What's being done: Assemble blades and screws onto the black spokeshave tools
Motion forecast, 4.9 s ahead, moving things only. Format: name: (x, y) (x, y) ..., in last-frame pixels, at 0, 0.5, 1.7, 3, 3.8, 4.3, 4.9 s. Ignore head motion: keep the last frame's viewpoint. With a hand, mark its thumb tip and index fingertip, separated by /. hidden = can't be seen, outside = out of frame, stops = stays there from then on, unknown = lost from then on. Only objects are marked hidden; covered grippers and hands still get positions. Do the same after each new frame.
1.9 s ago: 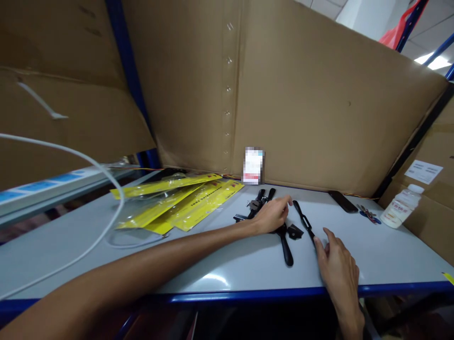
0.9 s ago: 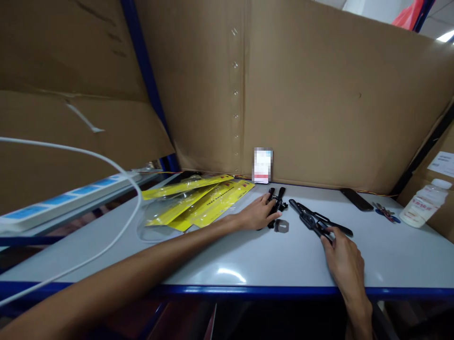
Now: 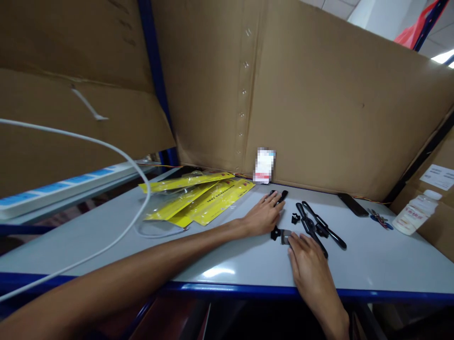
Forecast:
black spokeshave: (279, 202) (280, 204) (285, 213) (281, 217) (290, 237) stops
small black cap plate: (295, 218) (295, 218) (301, 247) (303, 246) (304, 247) (307, 233) (294, 236)
gray metal blade: (285, 236) (254, 223) (254, 223) (254, 223) (254, 223) (254, 223) hidden
left hand: (278, 215)/(285, 205) (273, 214)/(279, 210) (284, 220)/(283, 219) (281, 224)/(279, 220) (287, 243)/(293, 233) (284, 246)/(284, 237) (286, 246)/(285, 236)
right hand: (291, 248)/(285, 236) (299, 229)/(295, 216) (305, 248)/(297, 243) (307, 249)/(302, 241) (309, 249)/(301, 239) (312, 237)/(310, 237) (300, 237)/(295, 240)

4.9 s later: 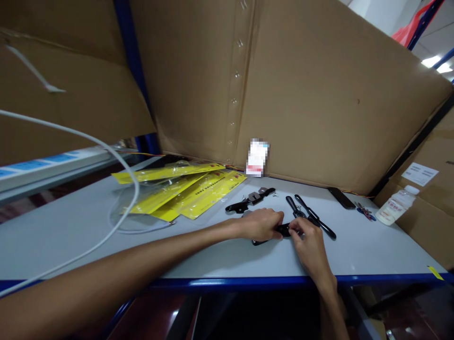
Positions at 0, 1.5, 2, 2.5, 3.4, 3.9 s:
black spokeshave: (313, 214) (313, 214) (313, 214) (313, 214) (311, 205) (311, 205)
black spokeshave: (283, 230) (286, 229) (277, 229) (269, 228) (274, 227) (275, 227)
small black cap plate: (287, 229) (288, 230) (279, 229) (270, 229) (275, 227) (275, 227)
left hand: (279, 238)/(278, 228) (279, 239)/(277, 230) (268, 236)/(266, 230) (256, 234)/(254, 230) (263, 230)/(262, 227) (267, 233)/(267, 227)
right hand: (293, 230)/(288, 232) (320, 225)/(313, 223) (324, 231)/(317, 232) (315, 226)/(310, 223) (312, 223)/(314, 219) (311, 204)/(317, 207)

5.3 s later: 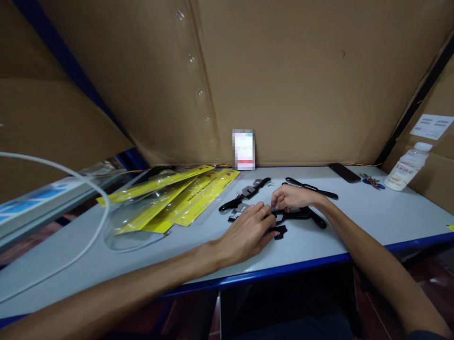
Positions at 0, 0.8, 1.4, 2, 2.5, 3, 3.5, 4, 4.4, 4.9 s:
small silver screw: (324, 208) (324, 208) (324, 208) (324, 207) (309, 202) (289, 196) (277, 210) hidden hidden hidden
left hand: (276, 230)/(273, 228) (272, 212)/(267, 216) (271, 217)/(276, 210) (276, 224)/(277, 215) (278, 222)/(277, 214) (276, 225)/(278, 215) (274, 226)/(276, 216) (275, 229)/(274, 217) (282, 230)/(275, 215) (282, 231)/(276, 215)
right hand: (278, 209)/(274, 210) (275, 210)/(273, 214) (328, 202)/(326, 200) (329, 208)/(326, 210) (330, 210)/(324, 211) (291, 201)/(292, 198) (279, 211)/(280, 212) (279, 215)/(278, 221) (282, 214)/(282, 220) (282, 216)/(284, 221)

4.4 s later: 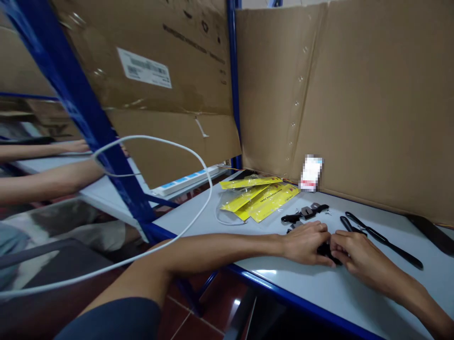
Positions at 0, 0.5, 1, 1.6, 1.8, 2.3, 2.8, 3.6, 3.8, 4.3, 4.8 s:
left hand: (335, 271)/(328, 249) (335, 272)/(329, 250) (334, 269)/(328, 251) (332, 264)/(331, 250) (331, 263)/(331, 250) (330, 261)/(329, 250) (331, 263)/(326, 251) stops
right hand: (338, 252)/(338, 259) (338, 254)/(340, 261) (340, 262)/(334, 261) (343, 252)/(336, 251) (339, 259)/(333, 254) (334, 254)/(334, 257) (338, 256)/(337, 262) (333, 253)/(339, 263) (333, 253)/(340, 259) (330, 253)/(343, 266) (332, 259)/(345, 270)

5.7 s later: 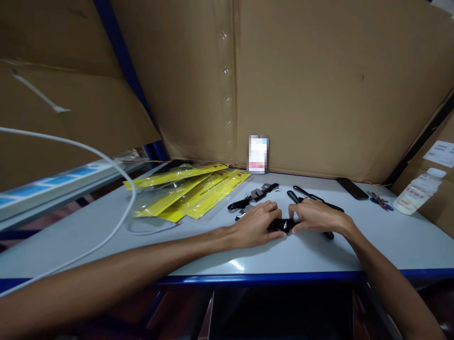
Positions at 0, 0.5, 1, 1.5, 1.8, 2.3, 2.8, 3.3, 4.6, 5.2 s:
right hand: (295, 232)/(292, 221) (291, 230)/(290, 222) (283, 223)/(291, 231) (284, 225)/(298, 232) (284, 224)/(296, 232) (285, 226)/(288, 229) (297, 231)/(296, 225) (296, 231)/(295, 226) (297, 233)/(296, 226) (320, 197)/(319, 193)

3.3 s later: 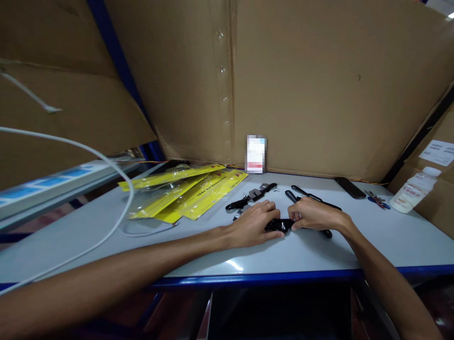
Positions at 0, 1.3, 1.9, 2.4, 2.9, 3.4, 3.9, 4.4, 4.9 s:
black spokeshave: (314, 198) (314, 198) (312, 196) (304, 199) (301, 200) (297, 201) stops
black spokeshave: (280, 226) (280, 225) (281, 223) (282, 218) (284, 207) (313, 182) stops
small black cap plate: (281, 226) (281, 225) (282, 223) (282, 219) (285, 208) (315, 183) (314, 186) stops
gray metal blade: (238, 214) (238, 214) (238, 214) (238, 214) (238, 214) (238, 214) (238, 214) (238, 214) (270, 204)
small silver screw: (283, 227) (282, 226) (283, 224) (284, 220) (288, 210) hidden hidden hidden hidden
left hand: (283, 235)/(277, 223) (285, 235)/(276, 224) (276, 231)/(279, 222) (271, 221)/(282, 206) (279, 210)/(280, 199) (269, 197)/(269, 204) (247, 178)/(254, 179) (256, 192)/(252, 194) (270, 198)/(265, 202)
right hand: (294, 230)/(293, 225) (296, 232)/(294, 225) (318, 196)/(317, 193) (315, 205)/(307, 202) (289, 193)/(299, 208) (322, 181)/(324, 189) (323, 186)/(325, 189) (321, 186)/(322, 188) (309, 189)/(313, 195)

